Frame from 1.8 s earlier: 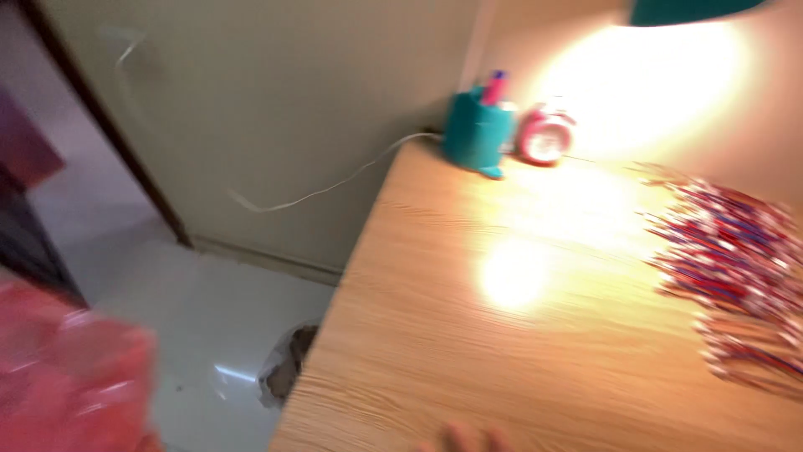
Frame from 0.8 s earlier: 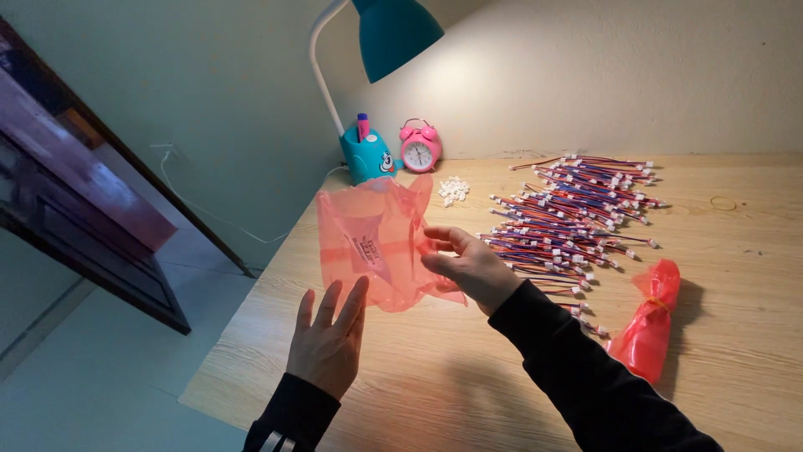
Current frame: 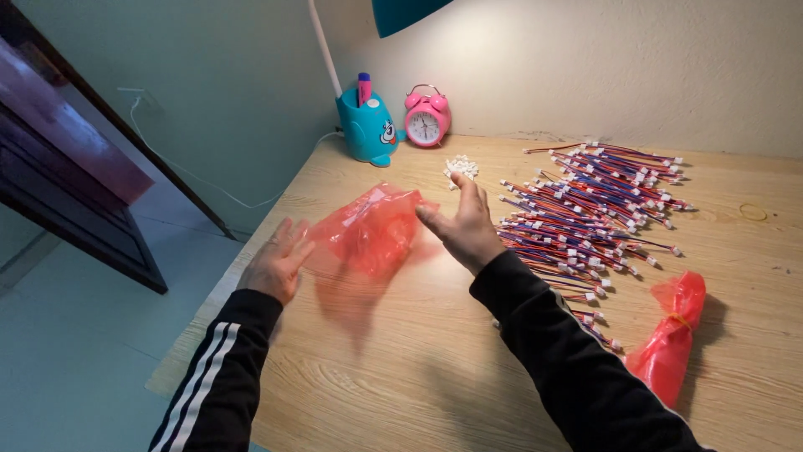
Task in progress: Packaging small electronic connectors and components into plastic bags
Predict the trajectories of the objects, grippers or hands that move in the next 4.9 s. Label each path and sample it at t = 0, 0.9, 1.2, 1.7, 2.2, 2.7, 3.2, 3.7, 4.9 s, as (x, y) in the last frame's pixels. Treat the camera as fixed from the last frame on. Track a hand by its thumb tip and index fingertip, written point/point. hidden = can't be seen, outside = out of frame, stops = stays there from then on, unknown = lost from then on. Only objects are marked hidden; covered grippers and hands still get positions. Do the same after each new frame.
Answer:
large translucent pink bag with label: (366, 232) (365, 168) (364, 166) (362, 187) (356, 201) (353, 195) (352, 196) (348, 196) (348, 201)
pile of small white connectors: (460, 168) (460, 168) (460, 168) (460, 168) (460, 168) (441, 165) (437, 166) (432, 168) hidden
left hand: (302, 266)/(316, 244) (402, 198)/(359, 179) (403, 179)/(360, 165) (373, 196)/(360, 182) (354, 195)/(358, 188) (361, 195)/(369, 185) (365, 195)/(372, 185) (367, 197)/(370, 178) (365, 190)/(352, 159)
right hand: (418, 210)/(454, 178) (383, 236)/(386, 237) (374, 252)/(378, 250) (399, 207)/(385, 192) (388, 218)/(387, 199) (426, 176)/(453, 153) (440, 174)/(451, 175) (438, 134)/(438, 150) (400, 142)/(394, 134)

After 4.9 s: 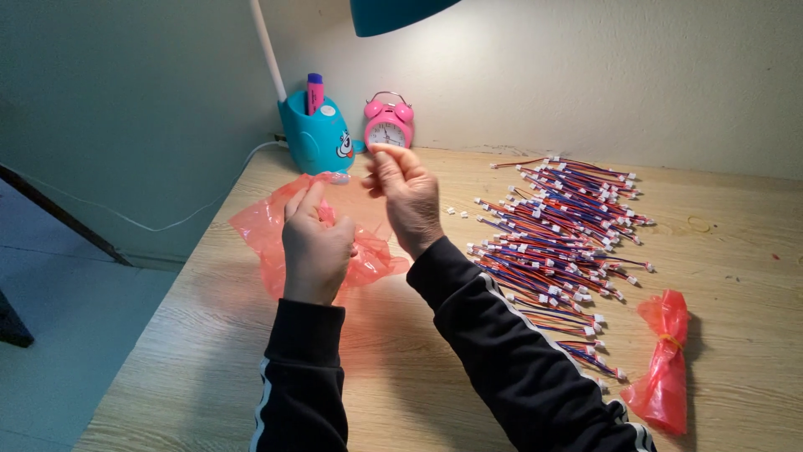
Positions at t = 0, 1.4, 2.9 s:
large translucent pink bag with label: (320, 236) (318, 231) (336, 243)
few small white connectors: (457, 212) hidden (393, 191)
left hand: (344, 222)/(320, 181) (342, 218)/(328, 182) (334, 233)/(336, 189)
right hand: (380, 159)/(371, 149) (410, 228)/(407, 230) (392, 184)/(391, 167)

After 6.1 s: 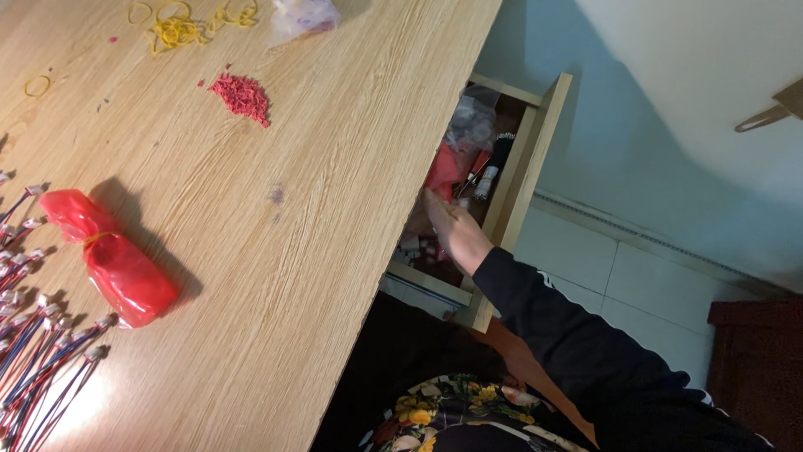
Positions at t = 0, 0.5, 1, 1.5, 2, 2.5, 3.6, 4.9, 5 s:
rolled red bag with rubber band: (113, 257) (113, 257) (113, 257) (113, 257) (113, 257) (113, 257) (113, 257) (81, 196) outside
right hand: (413, 182)/(402, 215) (522, 168)/(512, 156) (484, 186)/(481, 165) (386, 127)/(384, 92) outside outside outside (68, 197)/(83, 177) outside

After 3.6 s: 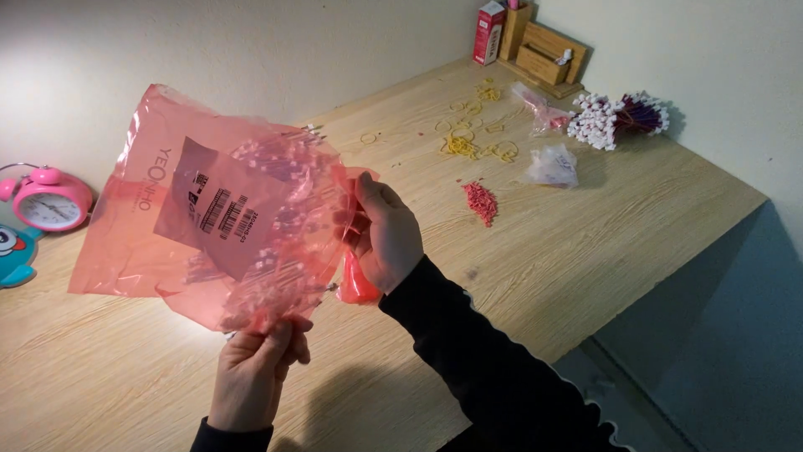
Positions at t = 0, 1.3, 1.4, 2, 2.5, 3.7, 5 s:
large translucent pink bag with label: (220, 207) (210, 243) (220, 243) (244, 251) (265, 258) (345, 208) (314, 263)
rolled red bag with rubber band: (358, 279) (393, 203) (429, 138) (332, 149) (317, 244) (402, 204) (395, 229)
left hand: (285, 323)/(304, 324) (161, 290)/(178, 284) (164, 294)/(180, 283) (166, 306)/(189, 279) (254, 278)/(207, 264) (355, 232)/(341, 207) (276, 295)/(261, 272)
right hand: (365, 177)/(355, 187) (390, 200)/(398, 193) (443, 135)/(442, 118) (352, 158)/(339, 150) (326, 236)/(320, 225) (417, 190)/(402, 188) (375, 249)/(389, 234)

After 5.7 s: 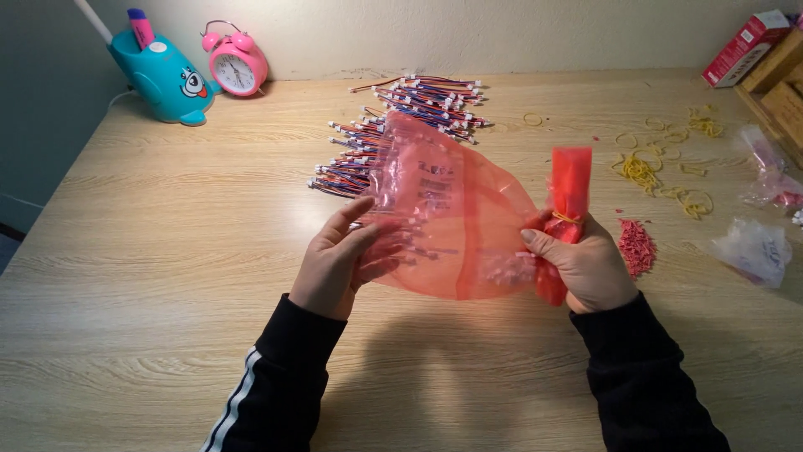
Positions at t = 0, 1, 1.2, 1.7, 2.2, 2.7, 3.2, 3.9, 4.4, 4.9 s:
large translucent pink bag with label: (445, 213) (499, 191) (491, 218) (515, 185) (523, 201) (501, 233) (472, 242) (429, 227) (467, 151) (522, 91)
rolled red bag with rubber band: (565, 222) (581, 139) (556, 153) (488, 165) (491, 199) (487, 241) (482, 284) (459, 261) (478, 179) (501, 133)
small clear bag of red parts: (754, 250) (754, 250) (754, 250) (754, 250) (754, 250) (754, 250) (754, 250) (777, 244) outside (744, 252)
left hand: (377, 222)/(370, 197) (491, 231)/(484, 132) (479, 230)/(502, 142) (472, 230)/(486, 138) (479, 212)/(475, 192) (535, 269)/(513, 310) (466, 205)/(471, 230) (428, 192)/(425, 218) (489, 67)/(490, 95) (590, 215)/(584, 165)
right hand: (520, 229)/(540, 218) (593, 153)/(593, 118) (567, 169)/(582, 139) (508, 207)/(530, 193) (491, 226)/(532, 217) (507, 203)/(512, 200) (526, 218)/(518, 205) (776, 245)/(781, 247) outside/(789, 254) (724, 253)/(698, 256)

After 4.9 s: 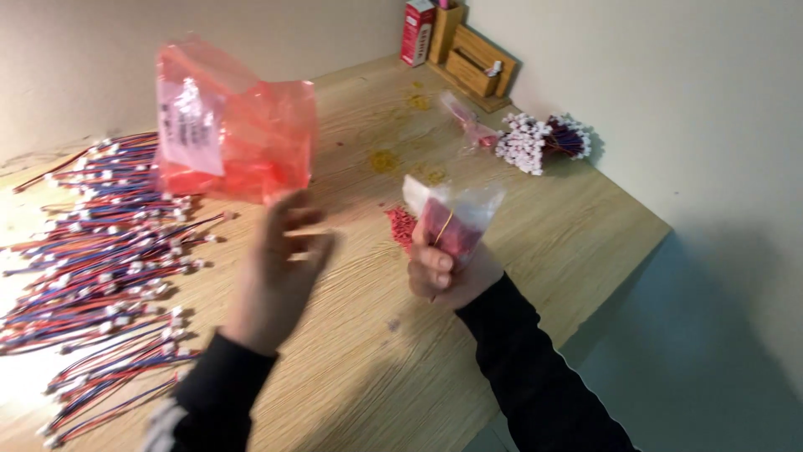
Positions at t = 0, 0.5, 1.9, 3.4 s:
large translucent pink bag with label: (232, 126) (254, 144) stops
rolled red bag with rubber band: (226, 180) (241, 156) stops
small clear bag of red parts: (452, 220) (334, 275) (327, 282) (345, 295)
narrow rolled clear bag of pink parts: (469, 123) (469, 123) (417, 126) (320, 214)
left hand: (333, 239)/(304, 193) (307, 278)/(306, 283) (311, 287)/(321, 274) (347, 263)/(328, 242)
right hand: (442, 224)/(424, 239) (383, 263)/(362, 271) (440, 149)/(435, 148) (347, 232)/(342, 220)

